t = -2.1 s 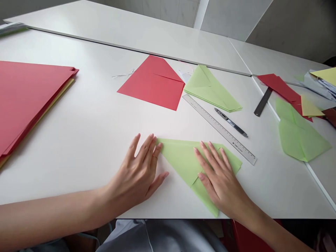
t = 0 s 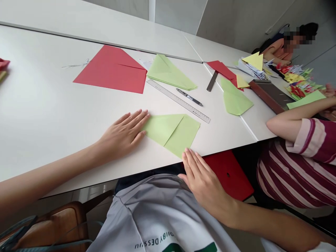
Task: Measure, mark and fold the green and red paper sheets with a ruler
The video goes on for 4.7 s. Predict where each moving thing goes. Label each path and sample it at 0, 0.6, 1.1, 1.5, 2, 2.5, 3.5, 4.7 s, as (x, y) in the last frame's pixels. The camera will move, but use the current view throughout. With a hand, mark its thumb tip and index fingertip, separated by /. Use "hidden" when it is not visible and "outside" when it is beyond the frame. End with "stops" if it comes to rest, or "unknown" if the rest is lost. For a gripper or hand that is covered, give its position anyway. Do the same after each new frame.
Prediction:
folded green paper sheet: (171, 132) (164, 135) (173, 137) (169, 138) (164, 140) (164, 142) (165, 161) (134, 121)
clear plastic ruler: (178, 101) (178, 101) (178, 101) (178, 101) (172, 99) (176, 104) (174, 100) (195, 125)
left hand: (145, 132)/(149, 115) (137, 147)/(145, 134) (126, 116)/(125, 132) (129, 136)/(128, 135) (152, 165)/(155, 143) (157, 169)/(153, 151) (144, 171)/(152, 154) (116, 140)/(112, 156)
right hand: (179, 174)/(183, 155) (190, 155)/(178, 152) (205, 100)/(196, 106) (176, 108)/(179, 117) (181, 102)/(183, 101) (174, 105)/(179, 105) (178, 104)/(172, 99) (197, 136)/(197, 121)

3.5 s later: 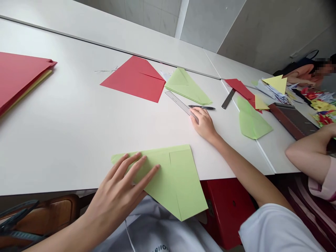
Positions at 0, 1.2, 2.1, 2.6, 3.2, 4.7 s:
folded green paper sheet: (171, 176) (148, 130) (163, 150) (159, 149) (161, 151) (165, 146)
clear plastic ruler: (189, 112) (207, 142) (214, 146) (210, 147) (229, 168) (154, 137)
left hand: (148, 182)/(159, 166) (129, 146)/(121, 161) (161, 183)/(159, 154) (160, 179)/(157, 153) (154, 174)/(156, 157) (158, 168)/(162, 151)
right hand: (192, 116)/(187, 110) (207, 153)/(209, 137) (211, 142)/(213, 140) (210, 154)/(209, 140) (229, 172)/(241, 162) (152, 139)/(160, 142)

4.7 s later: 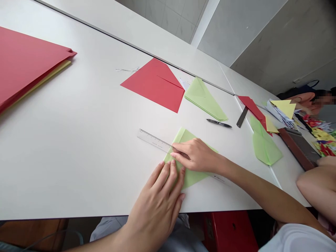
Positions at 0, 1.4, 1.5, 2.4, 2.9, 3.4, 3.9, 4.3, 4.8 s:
folded green paper sheet: (189, 165) (189, 160) (188, 159) (186, 179) (165, 175) (158, 157) (156, 156) (154, 154) (153, 152)
clear plastic ruler: (181, 154) (200, 140) (200, 142) (209, 160) (219, 161) (220, 175) (213, 185) (221, 183) (226, 182)
left hand: (184, 193)/(184, 169) (183, 192)/(185, 169) (184, 191)/(185, 169) (174, 178)/(174, 160) (149, 156)/(166, 152) (158, 157)/(170, 145) (165, 176)/(181, 151) unknown
right hand: (174, 154)/(183, 159) (184, 132)/(192, 135) (185, 131)/(192, 134) (201, 158)/(205, 164) (209, 158)/(208, 163) (197, 171)/(199, 169) (184, 179)/(188, 176) (189, 168)/(193, 170) (193, 159)/(197, 163)

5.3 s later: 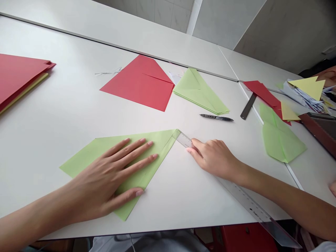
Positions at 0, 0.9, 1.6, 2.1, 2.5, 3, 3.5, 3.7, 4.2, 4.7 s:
folded green paper sheet: (126, 165) (125, 165) (126, 166) (125, 166) (123, 168) (106, 167) outside hidden (160, 181) (331, 116)
clear plastic ruler: (228, 183) (231, 181) (231, 177) (226, 173) (200, 131) (207, 136) stops
left hand: (143, 191)/(159, 157) (143, 191)/(158, 158) (141, 191)/(156, 159) (140, 192)/(156, 160) (136, 190)/(151, 154) (155, 175)/(149, 159) (159, 240)/outside unknown
right hand: (190, 149)/(196, 156) (193, 144)/(204, 151) (193, 143)/(205, 149) (197, 134)/(206, 142) (175, 128)/(176, 129) (166, 128)/(165, 132) unknown

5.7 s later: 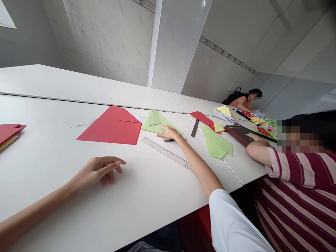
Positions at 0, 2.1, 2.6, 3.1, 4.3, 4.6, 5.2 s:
red paper sheet: (203, 119) (191, 105) (113, 171) (117, 187) (119, 179) (108, 189) (124, 193)
red paper sheet: hidden (196, 100) (99, 136) (117, 148) (128, 152) stops
left hand: (122, 162)/(125, 168) (111, 161)/(120, 167) (86, 160)/(97, 167) (90, 180)/(91, 187) (48, 191)/(69, 189) (51, 202)/(73, 204) (96, 244)/(100, 203)
right hand: (160, 133)/(161, 129) (191, 109)/(192, 109) (148, 154)/(145, 159) (148, 156)/(150, 163) (157, 162)/(157, 165) (159, 163)/(156, 166) (179, 169)/(176, 158)

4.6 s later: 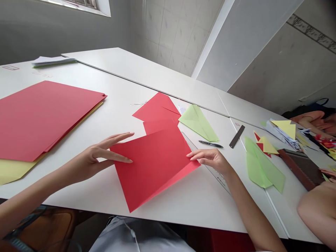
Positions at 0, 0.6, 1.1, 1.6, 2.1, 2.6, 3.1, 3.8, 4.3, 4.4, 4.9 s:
clear plastic ruler: (207, 165) (202, 158) (222, 187) (186, 172) (188, 174) (185, 169) (179, 162) (188, 173) (196, 171) (194, 168) (189, 155)
black pen: (211, 144) (211, 144) (211, 144) (211, 144) (209, 142) (196, 157) (184, 181) (184, 181) (192, 177) (193, 180) (193, 171)
red paper sheet: (155, 165) (162, 172) (166, 169) (171, 193) (170, 190) (169, 188) (165, 179) (162, 183) (175, 182) (176, 180) (177, 163)
red paper sheet: (160, 127) (160, 127) (160, 127) (160, 127) (160, 127) (160, 127) (160, 127) (161, 130) (152, 113) stops
left hand: (122, 156)/(130, 162) (138, 198)/(146, 171) (139, 187)/(151, 168) (136, 182)/(160, 173) (163, 167)/(162, 164) (161, 168)/(166, 163) (160, 162)/(166, 144) (148, 115)/(146, 115) (171, 161)/(179, 146) (172, 169)/(181, 151) (171, 164)/(179, 146)
right hand: (198, 161)/(193, 162) (210, 172)/(208, 159) (234, 232)/(237, 209) (216, 198)/(202, 182) (208, 142)/(208, 136) (194, 151)/(192, 147) (179, 175)/(173, 173) (178, 175)/(174, 174) (189, 171)/(182, 170) (188, 172)/(183, 170) (191, 172)/(184, 166)

